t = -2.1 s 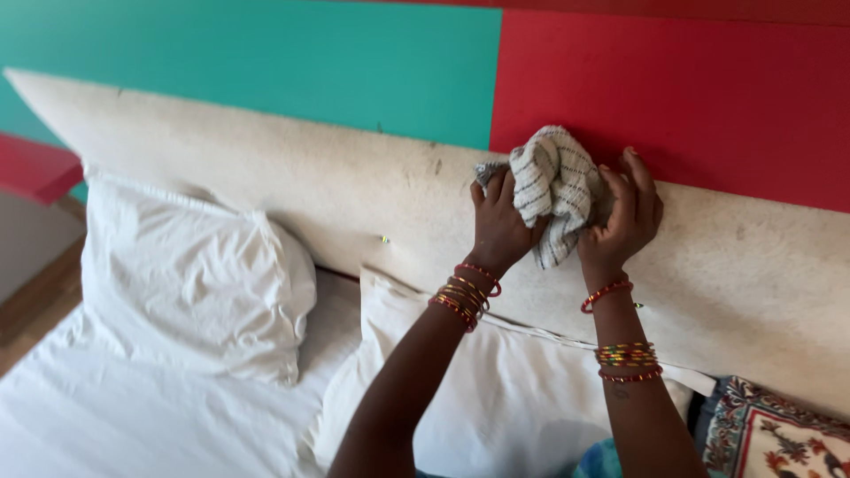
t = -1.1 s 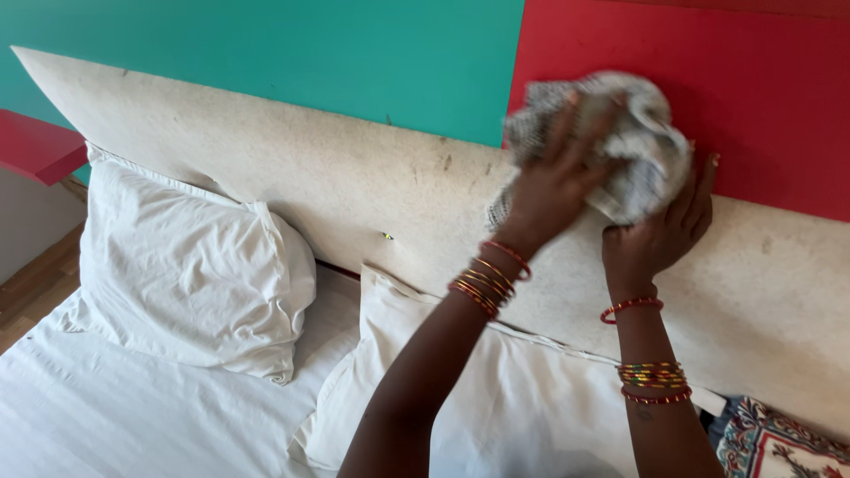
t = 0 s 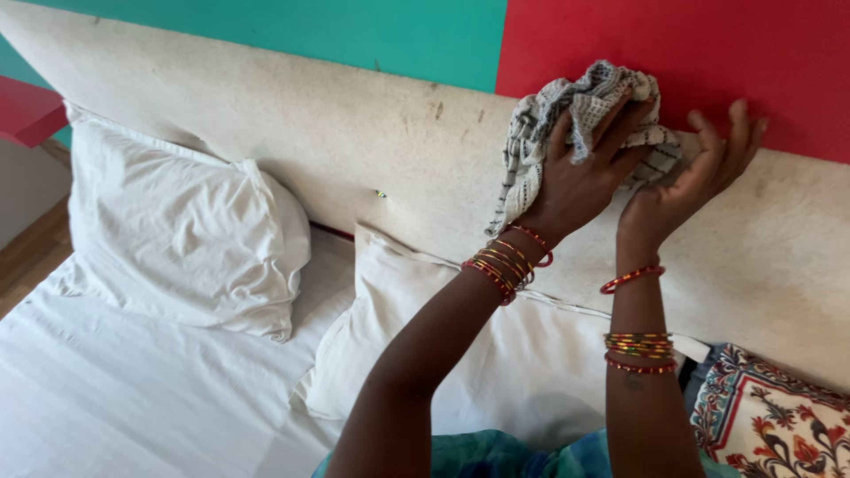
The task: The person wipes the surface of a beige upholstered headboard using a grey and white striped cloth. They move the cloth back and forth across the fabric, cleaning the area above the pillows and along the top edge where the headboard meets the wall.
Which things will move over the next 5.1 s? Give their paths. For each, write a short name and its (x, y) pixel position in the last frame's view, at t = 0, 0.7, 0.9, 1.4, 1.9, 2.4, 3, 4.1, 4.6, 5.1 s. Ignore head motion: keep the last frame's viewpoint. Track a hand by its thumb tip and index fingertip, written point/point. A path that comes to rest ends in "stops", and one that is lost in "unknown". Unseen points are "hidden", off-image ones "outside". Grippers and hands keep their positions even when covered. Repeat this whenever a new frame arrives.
grey and white striped cloth: (582, 130) (384, 78) (412, 66) (666, 62) outside (411, 19) (508, 74) (670, 74) (609, 69) (425, 85)
left hand: (624, 160)/(643, 146) (380, 60)/(339, 43) (432, 56)/(366, 51) (702, 121)/(733, 50) (604, 19)/outside (454, 8)/outside (560, 64)/(480, 34) (721, 127)/(698, 66) (644, 118)/(631, 43) (468, 91)/(419, 48)
right hand: (654, 151)/(691, 116) (635, 179)/(614, 157) (628, 179)/(604, 161) (630, 163)/(635, 153) (632, 180)/(610, 166) (623, 188)/(603, 169) (521, 218)/(557, 175) (518, 240)/(551, 219) (536, 207)/(571, 187) (537, 228)/(549, 167)

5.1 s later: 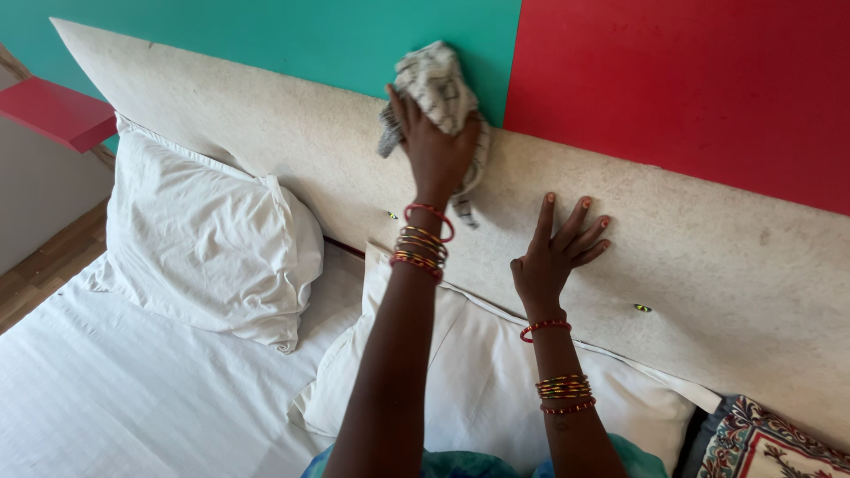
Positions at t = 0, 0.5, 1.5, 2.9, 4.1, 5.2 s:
grey and white striped cloth: (434, 109) (377, 126) (445, 127) (420, 208) (372, 200) (381, 207)
left hand: (475, 117)/(430, 75) (405, 134)/(371, 98) (468, 152)/(461, 107) (437, 237)/(445, 201) (410, 210)/(370, 178) (391, 203)/(377, 194)
right hand: (536, 254)/(550, 196) (538, 257)/(550, 195) (529, 252)/(563, 196) (506, 252)/(579, 216) (497, 281)/(490, 231) (461, 319)/(443, 278)

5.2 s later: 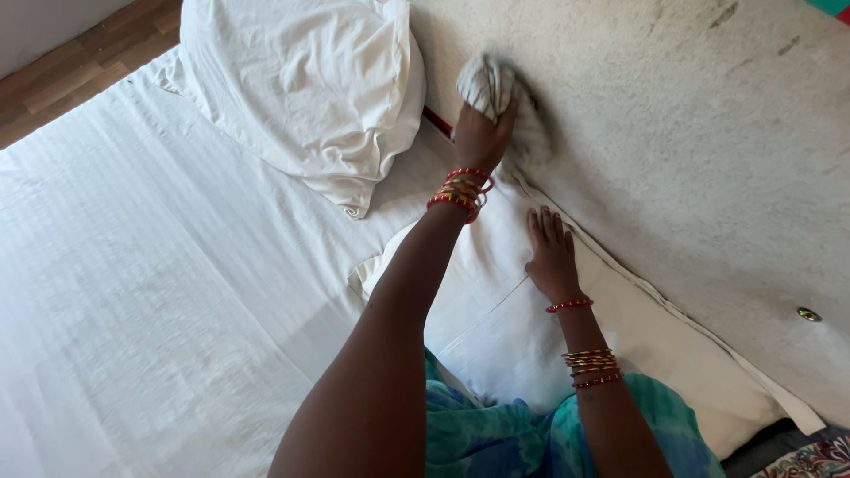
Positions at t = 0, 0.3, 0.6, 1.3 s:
grey and white striped cloth: (501, 104) (523, 65) (516, 76) (457, 135)
left hand: (516, 102)/(500, 85) (563, 78)/(548, 43) (545, 90)/(531, 58) (478, 127)/(465, 140)

